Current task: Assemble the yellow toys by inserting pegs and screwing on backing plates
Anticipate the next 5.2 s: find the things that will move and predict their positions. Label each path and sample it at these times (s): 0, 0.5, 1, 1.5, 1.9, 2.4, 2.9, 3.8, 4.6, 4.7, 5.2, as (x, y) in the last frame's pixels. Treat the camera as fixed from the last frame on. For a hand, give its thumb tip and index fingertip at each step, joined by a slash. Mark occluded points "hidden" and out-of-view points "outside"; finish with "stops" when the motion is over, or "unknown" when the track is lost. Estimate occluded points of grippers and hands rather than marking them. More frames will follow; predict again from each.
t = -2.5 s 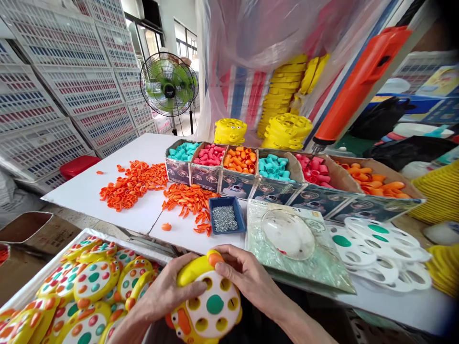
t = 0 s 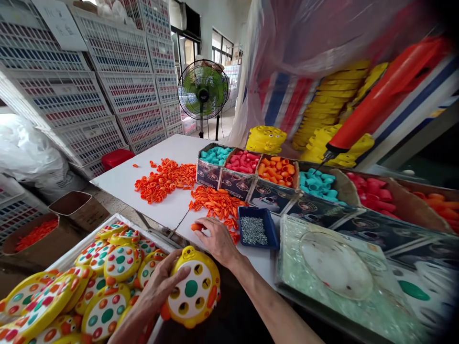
yellow duck toy shell with white face plate: (191, 289) (199, 293) (204, 302) (206, 306) (208, 310) (212, 299) (248, 274) (345, 255) stops
small orange duck foot piece: (166, 312) (173, 312) (174, 319) (174, 323) (175, 326) (179, 310) (230, 306) hidden hidden hidden hidden
small orange duck foot piece: (196, 226) (202, 256) (207, 261) (216, 268) (220, 272) (214, 253) (235, 235) hidden hidden hidden hidden
left hand: (191, 264)/(190, 252) (203, 268)/(203, 259) (209, 275)/(209, 267) (214, 285)/(214, 273) (216, 289)/(216, 275) (212, 265)/(213, 253) (237, 252)/(222, 229) (377, 301)/(414, 300) (414, 225)/(416, 232) (413, 212)/(415, 217) (396, 198)/(393, 189)
right hand: (196, 230)/(192, 225) (203, 261)/(195, 256) (210, 266)/(200, 262) (211, 277)/(209, 263) (213, 278)/(212, 271) (235, 272)/(224, 254) (318, 316)/(286, 260) outside/(444, 310) outside/(455, 204) outside/(447, 206) outside/(433, 214)

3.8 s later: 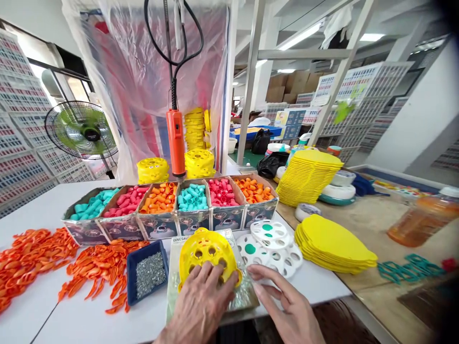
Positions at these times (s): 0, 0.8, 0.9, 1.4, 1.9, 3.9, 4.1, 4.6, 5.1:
orange peg: hidden hidden hidden hidden (248, 195) (214, 243) (214, 247) (211, 250) (211, 250)
left hand: (226, 292)/(239, 275) (221, 221)/(227, 223) (225, 209)/(229, 210) (231, 196)/(229, 190) (235, 192)/(232, 187) (187, 306)/(193, 294) (188, 305)/(192, 295) (188, 304)/(191, 288) (187, 301)/(179, 273)
right hand: (255, 285)/(250, 270) (251, 194)/(247, 191) (250, 195)/(247, 192) (255, 198)/(247, 198) (250, 198)/(243, 196) (218, 248)/(208, 246) (219, 249)/(207, 252) (221, 246)/(203, 245) (189, 307)/(185, 285)

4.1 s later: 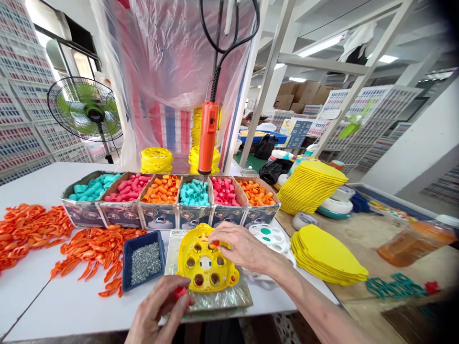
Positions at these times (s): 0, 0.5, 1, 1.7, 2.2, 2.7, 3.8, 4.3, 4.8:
red peg: (181, 293) (180, 289) (187, 288) (200, 245) stops
left hand: (187, 297)/(191, 288) (186, 296)/(189, 281) (185, 293)/(180, 264) (189, 293)/(183, 262) (189, 291)/(183, 263) (189, 289)/(183, 261) stops
right hand: (220, 246)/(207, 247) (222, 243)/(204, 240) (189, 298)/(186, 277) (199, 246)/(193, 244) (199, 247)/(196, 244) (197, 247)/(197, 247) (200, 248)/(198, 248) (198, 247)/(199, 246) (211, 231)/(206, 229)

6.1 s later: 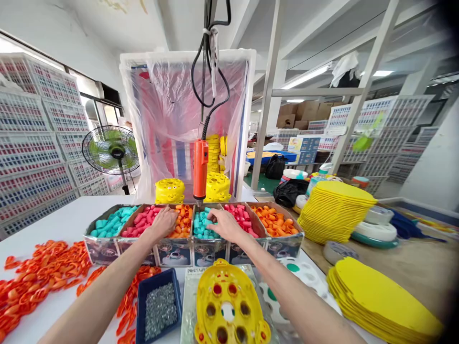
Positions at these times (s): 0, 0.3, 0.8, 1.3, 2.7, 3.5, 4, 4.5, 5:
teal peg: hidden (220, 236) (229, 288) (218, 299) (212, 312) stops
orange peg: hidden (171, 221) (172, 313) outside outside (224, 335) stops
left hand: (182, 221)/(181, 217) (174, 223)/(175, 220) (171, 326)/(174, 311) outside outside outside (123, 296)/(128, 286) (115, 229)/(114, 223) (123, 228)/(123, 223)
right hand: (208, 226)/(207, 220) (223, 244)/(218, 235) (231, 288)/(222, 282) (206, 303)/(217, 303) outside (226, 340)/(216, 330) (175, 273)/(168, 271) (144, 233)/(147, 228) (142, 236)/(142, 232)

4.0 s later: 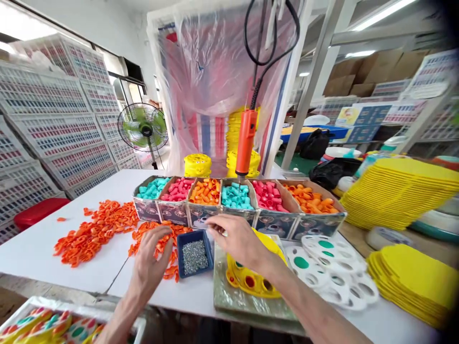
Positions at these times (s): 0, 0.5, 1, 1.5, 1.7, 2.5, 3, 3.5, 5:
red peg: hidden hidden hidden hidden hidden (182, 191) (214, 216) (285, 267) (267, 277)
teal peg: hidden hidden hidden hidden (140, 195) (151, 231) (179, 256) (230, 313) (250, 321)
left hand: (170, 238)/(172, 233) (154, 193)/(152, 188) (159, 194)/(158, 190) (152, 186)/(151, 185) (148, 191)/(150, 192) (150, 231)/(154, 229) (178, 258)/(180, 253) (231, 319)/(231, 307) (247, 321)/(246, 310)
right hand: (211, 227)/(204, 226) (178, 198)/(180, 195) (176, 200)/(176, 198) (179, 200)/(179, 195) (181, 200)/(181, 194) (182, 196)/(181, 194) (214, 223)/(206, 208) (275, 271)/(268, 260) (266, 278)/(269, 282)

